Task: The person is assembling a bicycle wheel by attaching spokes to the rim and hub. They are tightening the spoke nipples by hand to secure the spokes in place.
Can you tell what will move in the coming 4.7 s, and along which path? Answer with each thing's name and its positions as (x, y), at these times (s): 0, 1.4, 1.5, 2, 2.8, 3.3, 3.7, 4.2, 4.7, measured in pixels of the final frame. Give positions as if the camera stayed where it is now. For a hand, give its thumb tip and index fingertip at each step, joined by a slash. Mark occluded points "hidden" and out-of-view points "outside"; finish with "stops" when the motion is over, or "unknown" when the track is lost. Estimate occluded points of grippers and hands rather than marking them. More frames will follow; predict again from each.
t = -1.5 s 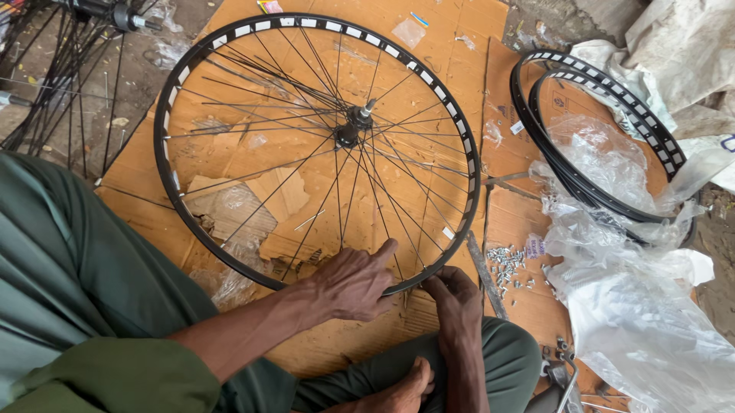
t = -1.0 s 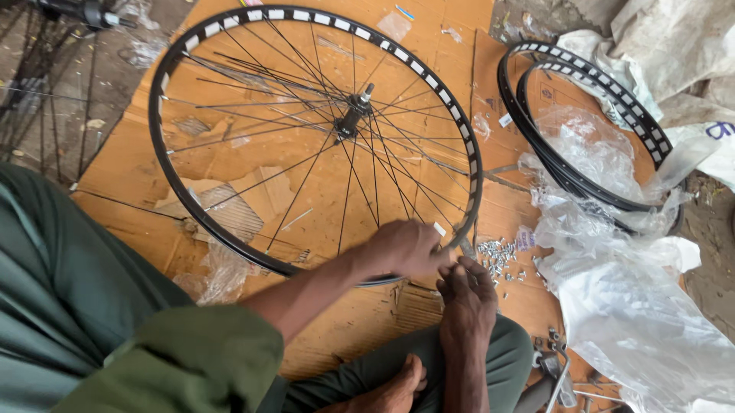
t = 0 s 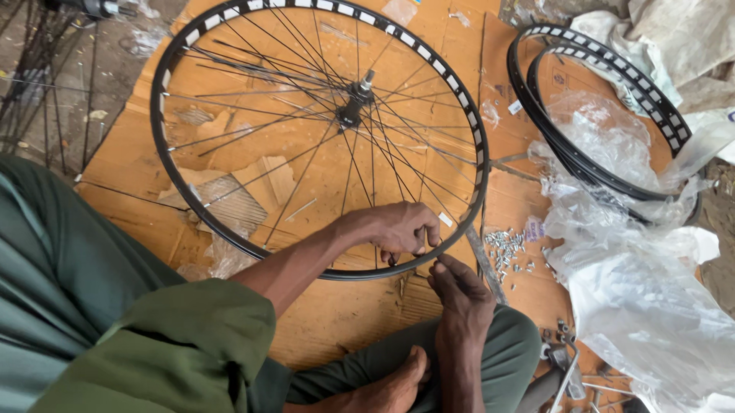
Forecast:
black spoked bicycle wheel: (328, 128) (328, 131) (330, 130) (329, 130) (328, 131) (351, 128) (308, 130) (310, 122) (311, 121)
left hand: (420, 250)/(429, 243) (417, 249)/(426, 236) (425, 241)/(429, 232) (421, 249)/(427, 235) (352, 133)/(364, 92) (366, 72)/(368, 61) (265, 103)/(277, 79) (285, 133)/(291, 117) (285, 121)/(286, 114)
right hand: (440, 268)/(440, 259) (420, 264)/(425, 261) (425, 261)/(427, 257) (424, 260)/(423, 259) (459, 252)/(439, 247) (491, 250)/(480, 241) (482, 193)/(468, 188) (484, 194)/(470, 184) (481, 200)/(472, 186)

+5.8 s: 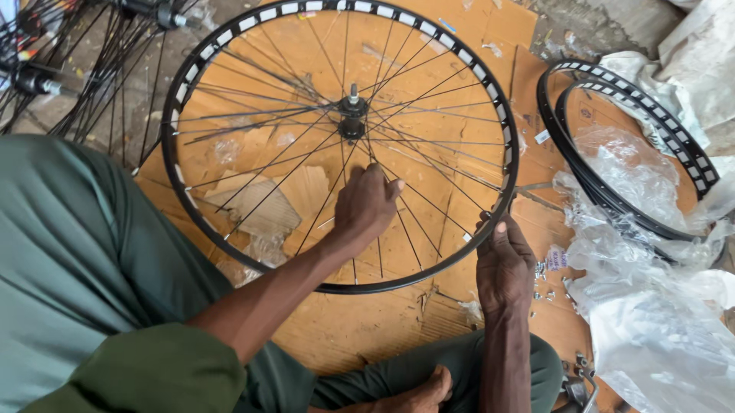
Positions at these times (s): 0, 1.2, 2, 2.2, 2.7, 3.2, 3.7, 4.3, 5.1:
left hand: (399, 183)/(381, 186) (459, 247)/(445, 249) (452, 248)/(452, 237) (452, 252)/(450, 239) (446, 249)/(443, 237) (444, 250)/(443, 237) (467, 250)/(460, 230) (452, 236)/(459, 223) (415, 272)/(397, 264)
right hand: (504, 226)/(495, 211) (481, 272)/(486, 263) (463, 263)/(470, 262) (456, 270)/(461, 270) (449, 264)/(460, 264) (449, 261)/(455, 258) (461, 255)/(463, 253) (456, 259)/(461, 254) (470, 253)/(473, 247)

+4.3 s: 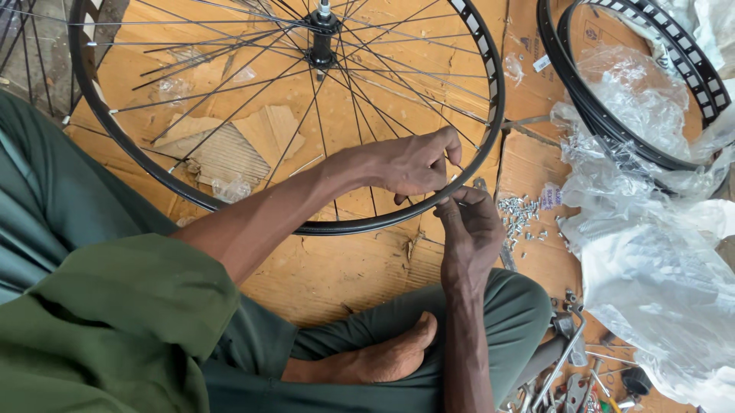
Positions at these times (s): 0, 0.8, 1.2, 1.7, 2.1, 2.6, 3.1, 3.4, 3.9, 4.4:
black spoked bicycle wheel: (299, 69) (310, 59) (298, 64) stops
left hand: (439, 175)/(447, 160) (399, 216)/(378, 208) (444, 168)/(440, 175) (436, 177)/(449, 170) (439, 181)/(446, 172) (434, 184)/(443, 169) (433, 182)/(440, 165) (441, 185)/(448, 165) (450, 175)/(446, 158) (427, 179)/(415, 168)
right hand: (443, 200)/(449, 194) (459, 193)/(462, 186) (472, 198)/(470, 204) (469, 198)/(474, 189) (446, 203)/(454, 205) (440, 201)/(452, 203) (442, 199)/(444, 194) (444, 197)/(450, 190) (441, 199)/(446, 193) (432, 204)/(435, 200)

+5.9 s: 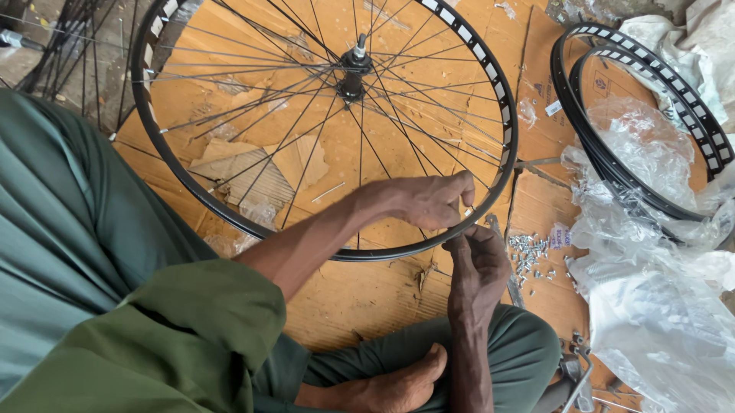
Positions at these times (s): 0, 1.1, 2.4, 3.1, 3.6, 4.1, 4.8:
left hand: (465, 228)/(462, 201) (313, 114)/(328, 74) (360, 100)/(377, 112) (352, 108)/(352, 121) (348, 108)/(346, 118) (341, 110)/(341, 119) (410, 148)/(387, 168)
right hand: (457, 236)/(459, 229) (504, 221)/(507, 199) (490, 219)/(510, 189) (490, 216)/(499, 190) stops

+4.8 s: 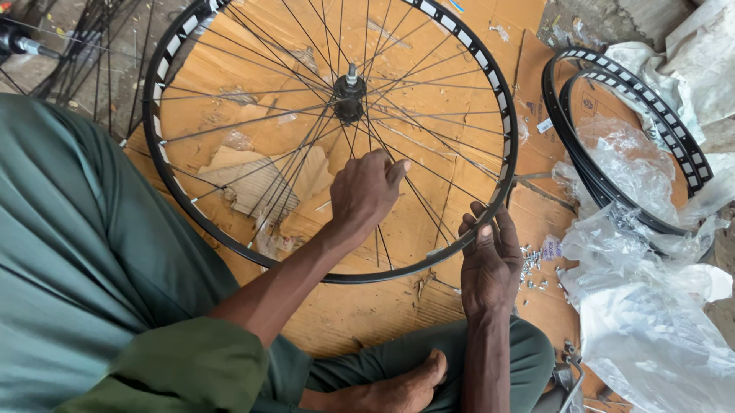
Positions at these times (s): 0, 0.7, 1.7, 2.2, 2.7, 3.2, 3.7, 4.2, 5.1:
black spoked bicycle wheel: (336, 123) (334, 125) (312, 125) (316, 126) (322, 126) (317, 125) (320, 126) (319, 128) (328, 129)
handful of silver spoke nipples: hidden hidden (513, 255) (535, 264) (534, 283) (501, 272) (488, 260) (485, 257) (485, 253)
left hand: (411, 161)/(388, 181) (436, 194)/(432, 195) (458, 226)/(453, 231) (455, 228)/(459, 223) (451, 225)/(454, 221) (450, 228)/(455, 220) (454, 225)/(457, 215) (451, 230)/(446, 213) (467, 216)/(467, 199)
right hand: (485, 229)/(494, 203) (483, 229)/(491, 204) (500, 254)/(521, 243) (531, 257)/(532, 251) (552, 265)/(548, 262) (511, 260)/(506, 248) (469, 247)/(474, 243) (460, 248)/(468, 245) (464, 241)/(468, 236)

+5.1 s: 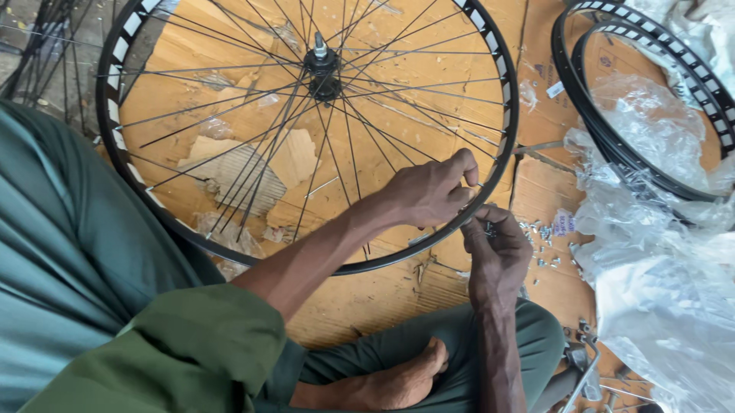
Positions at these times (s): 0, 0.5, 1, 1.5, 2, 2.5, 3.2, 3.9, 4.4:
handful of silver spoke nipples: (489, 231) (487, 230) (484, 229) (491, 235) (480, 252) (472, 245) (466, 243) (475, 238) (474, 237)
left hand: (468, 192)/(468, 173) (459, 198)/(461, 171) (425, 260)/(379, 235) (467, 234)/(424, 228) (442, 209)/(449, 203) (438, 219)/(444, 201) (434, 204)/(441, 197) (466, 215)/(458, 193) (460, 214)/(454, 188)
right hand: (466, 219)/(470, 214) (464, 220)/(468, 216) (463, 221)/(462, 218) (494, 226)/(493, 213) (479, 234)/(477, 229) (449, 240)/(455, 237) (443, 236)/(452, 233) (456, 229)/(461, 229) (454, 229)/(458, 228)

